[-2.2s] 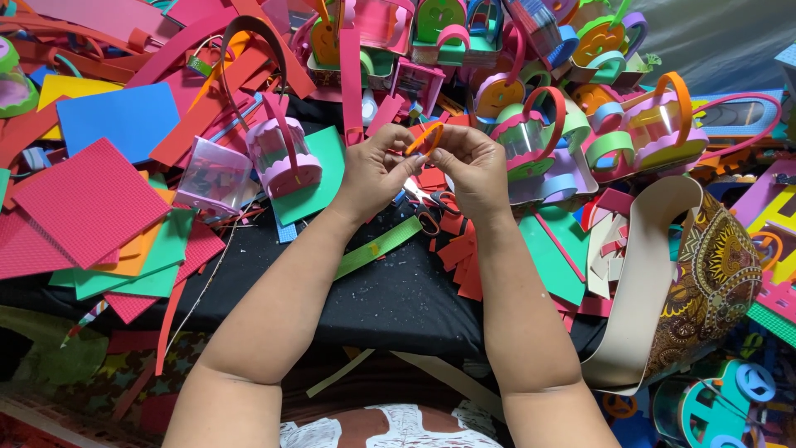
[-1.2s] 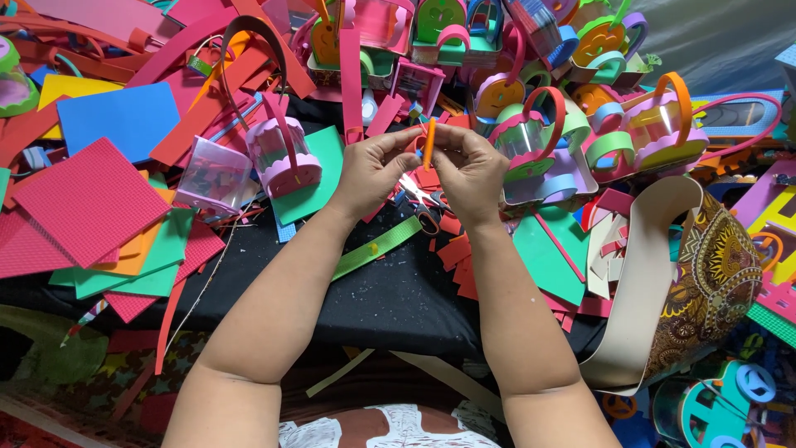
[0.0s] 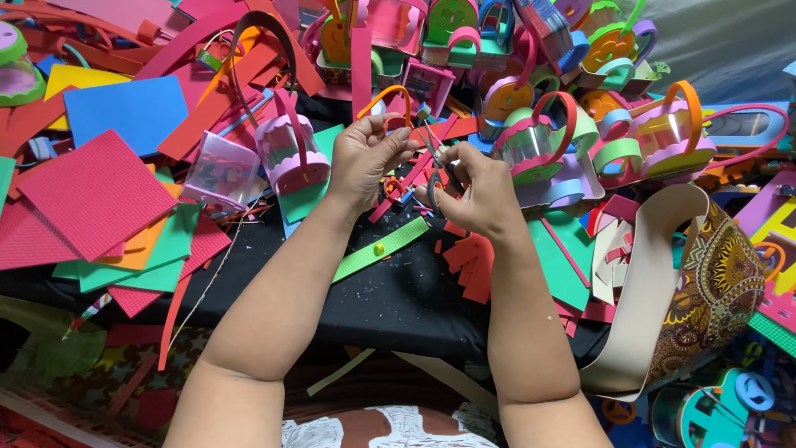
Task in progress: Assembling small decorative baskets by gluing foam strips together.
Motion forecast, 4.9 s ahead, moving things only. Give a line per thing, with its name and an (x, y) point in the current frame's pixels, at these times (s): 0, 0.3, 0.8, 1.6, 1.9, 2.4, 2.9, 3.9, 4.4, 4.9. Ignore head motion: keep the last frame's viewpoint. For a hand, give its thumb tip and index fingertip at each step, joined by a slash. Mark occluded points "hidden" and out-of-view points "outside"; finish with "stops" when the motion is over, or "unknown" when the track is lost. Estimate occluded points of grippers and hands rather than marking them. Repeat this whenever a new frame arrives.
thin orange foam strip with small red-and-blue ring: (403, 100) (406, 105) (408, 117) (416, 129) (402, 121) (403, 125) (403, 128) (395, 130) (407, 103) (405, 115)
left hand: (407, 128)/(400, 119) (411, 129)/(403, 117) (411, 136)/(405, 116) (406, 133)/(404, 111) (408, 136)/(407, 120) (407, 138)/(412, 118) (410, 138)/(416, 117) (402, 139)/(416, 126) stops
right hand: (436, 193)/(439, 165) (428, 193)/(429, 169) (424, 188)/(426, 173) (422, 184)/(426, 170) (422, 185)/(428, 169) (424, 186)/(426, 172) (422, 186)/(426, 170) (432, 194)/(431, 169) (434, 191)/(431, 168) (425, 191)/(430, 167)

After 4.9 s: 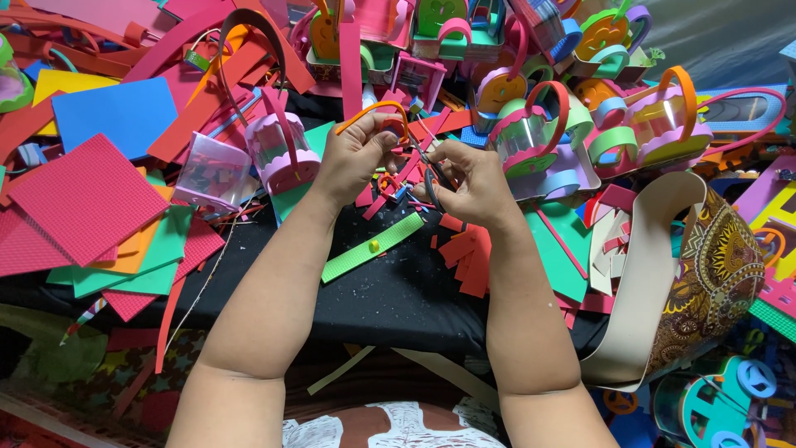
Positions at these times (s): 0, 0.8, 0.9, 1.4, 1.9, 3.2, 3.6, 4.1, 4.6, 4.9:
thin orange foam strip with small red-and-blue ring: (396, 109) (420, 107) (434, 99) (433, 101) (425, 102) (427, 121) (425, 124) (421, 128) (437, 121) (438, 118)
small scissors with black-and-red handles: (429, 167) (429, 166) (430, 165) (430, 165) (430, 165) (433, 175) (432, 177) (431, 178) (454, 179) (448, 189)
left hand: (396, 132)/(404, 122) (395, 134)/(406, 114) (398, 134)/(399, 103) (412, 149)/(406, 119) (407, 148)/(408, 124) (401, 162)/(409, 140) (399, 165)/(409, 146) (403, 171)/(409, 149) (406, 156)/(405, 125) (405, 147)/(404, 116)
right hand: (419, 186)/(423, 162) (423, 187)/(425, 163) (425, 185)/(425, 161) (427, 186)/(424, 161) (430, 187)/(426, 161) (429, 198)/(437, 166) (423, 202)/(443, 168) (418, 201)/(439, 169) (459, 191)/(469, 180) (450, 162)/(445, 157)

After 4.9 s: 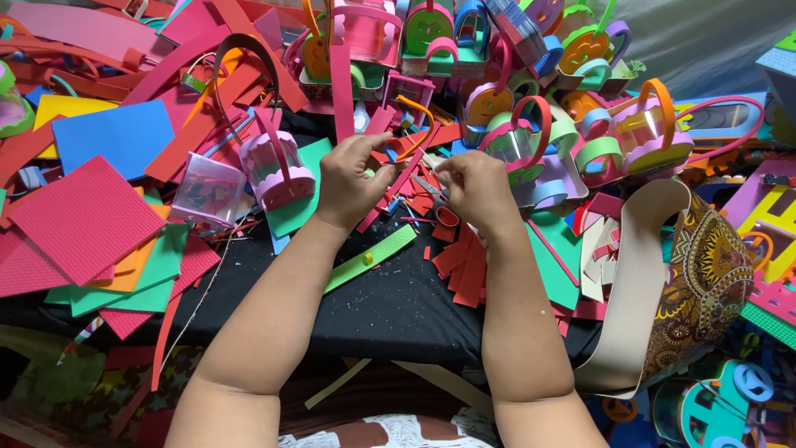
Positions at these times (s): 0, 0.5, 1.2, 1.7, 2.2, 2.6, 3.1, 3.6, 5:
thin orange foam strip with small red-and-blue ring: (427, 133) (421, 154) (403, 131) (389, 120) (398, 133) (401, 115) (402, 116) (390, 118) (388, 136)
small scissors with black-and-red handles: (439, 202) (438, 209) (438, 197) (448, 163) (426, 173) stops
left hand: (396, 161)/(393, 132) (417, 175)/(412, 138) (405, 156)/(401, 136) (392, 144)/(382, 127) (398, 148)/(388, 131) (405, 150)/(397, 134) stops
right hand: (441, 175)/(435, 170) (416, 160)/(425, 147) (448, 209)/(450, 194) (448, 187)/(446, 159) (429, 203)/(424, 176) (427, 202)/(421, 175) (419, 199)/(418, 178) (415, 199)/(416, 179) (423, 198)/(417, 179)

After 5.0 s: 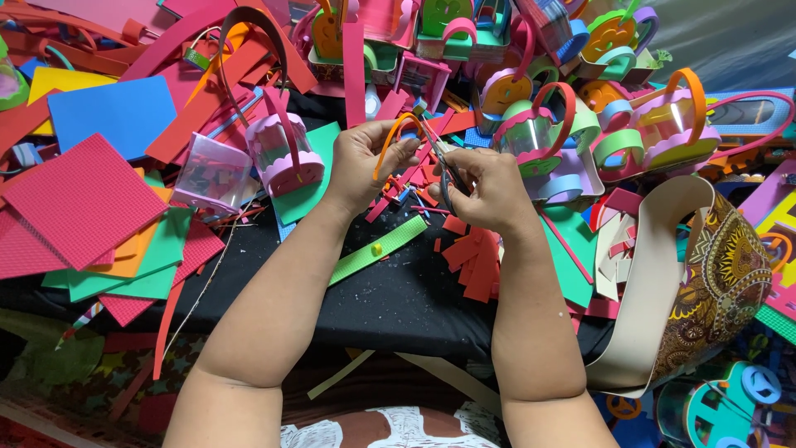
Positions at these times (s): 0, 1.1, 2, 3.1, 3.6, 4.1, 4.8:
thin orange foam strip with small red-and-blue ring: (403, 122) (399, 128) (400, 140) (409, 132) (406, 136) (413, 114) (431, 151)
small scissors with black-and-red handles: (443, 163) (443, 166) (443, 166) (444, 166) (445, 166) (454, 182) (417, 209)
left hand: (416, 140)/(417, 122) (416, 147)/(415, 129) (417, 148)/(415, 126) (418, 152)/(419, 132) (416, 152)/(421, 135) (413, 155)/(415, 144) (420, 166)/(423, 149)
right hand: (437, 188)/(432, 168) (443, 194)/(435, 177) (443, 196)/(438, 174) (447, 194)/(440, 165) (448, 194)/(440, 168) (458, 204)/(464, 177) (436, 160)/(433, 145)

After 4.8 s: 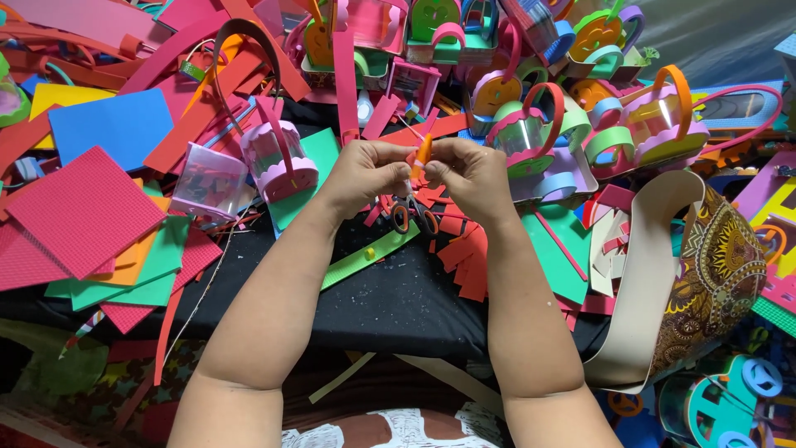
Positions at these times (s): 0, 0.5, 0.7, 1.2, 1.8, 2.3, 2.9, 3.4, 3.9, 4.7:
thin orange foam strip with small red-and-blue ring: (423, 153) (420, 159) (426, 147) (435, 158) (432, 177) (433, 173) (426, 157) (395, 123) (390, 127) (406, 147)
small scissors with black-and-red handles: (412, 209) (412, 209) (412, 209) (412, 209) (412, 209) (412, 209) (412, 209) (405, 209) (449, 161) (430, 164)
left hand: (413, 168)/(416, 152) (415, 164)/(420, 154) (411, 159)/(417, 143) (409, 178)/(420, 169) (416, 178)/(422, 173) (417, 178)/(421, 170) (426, 176)/(433, 163) (395, 136)/(395, 130) (391, 126)/(397, 128) (408, 149)/(412, 144)
right hand: (429, 161)/(425, 147) (421, 165)/(424, 151) (423, 158)/(428, 148) (434, 158)/(439, 115) (435, 148)/(431, 148) (441, 155)/(433, 148) (424, 152)/(427, 137) (395, 226)/(415, 201) (432, 182)/(440, 146) (421, 188)/(432, 160)

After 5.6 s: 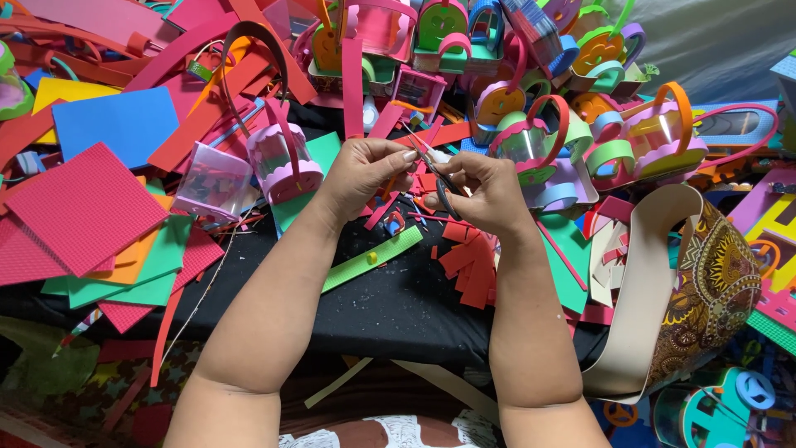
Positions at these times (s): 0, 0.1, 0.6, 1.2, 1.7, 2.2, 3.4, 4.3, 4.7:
thin orange foam strip with small red-and-blue ring: (408, 163) (410, 158) (412, 168) (421, 166) (423, 174) (422, 183) (429, 161) (429, 180) (428, 181)
small scissors with black-and-red handles: (438, 174) (442, 174) (448, 211) (452, 220) stops
left hand: (414, 156)/(418, 152) (414, 154)/(417, 148) (408, 145)/(409, 137) (416, 158)/(418, 148) (413, 169)/(420, 157) (418, 183)/(421, 164) (429, 179)/(430, 158) (428, 189)/(435, 171) (424, 190)/(431, 172)
right hand: (427, 195)/(438, 173) (431, 194)/(441, 169) (450, 189)/(429, 171) (420, 174)/(416, 158) (428, 169)/(418, 161) (430, 169)/(417, 165) (435, 156)/(437, 140) (441, 175)/(441, 174) (437, 177)/(439, 178)

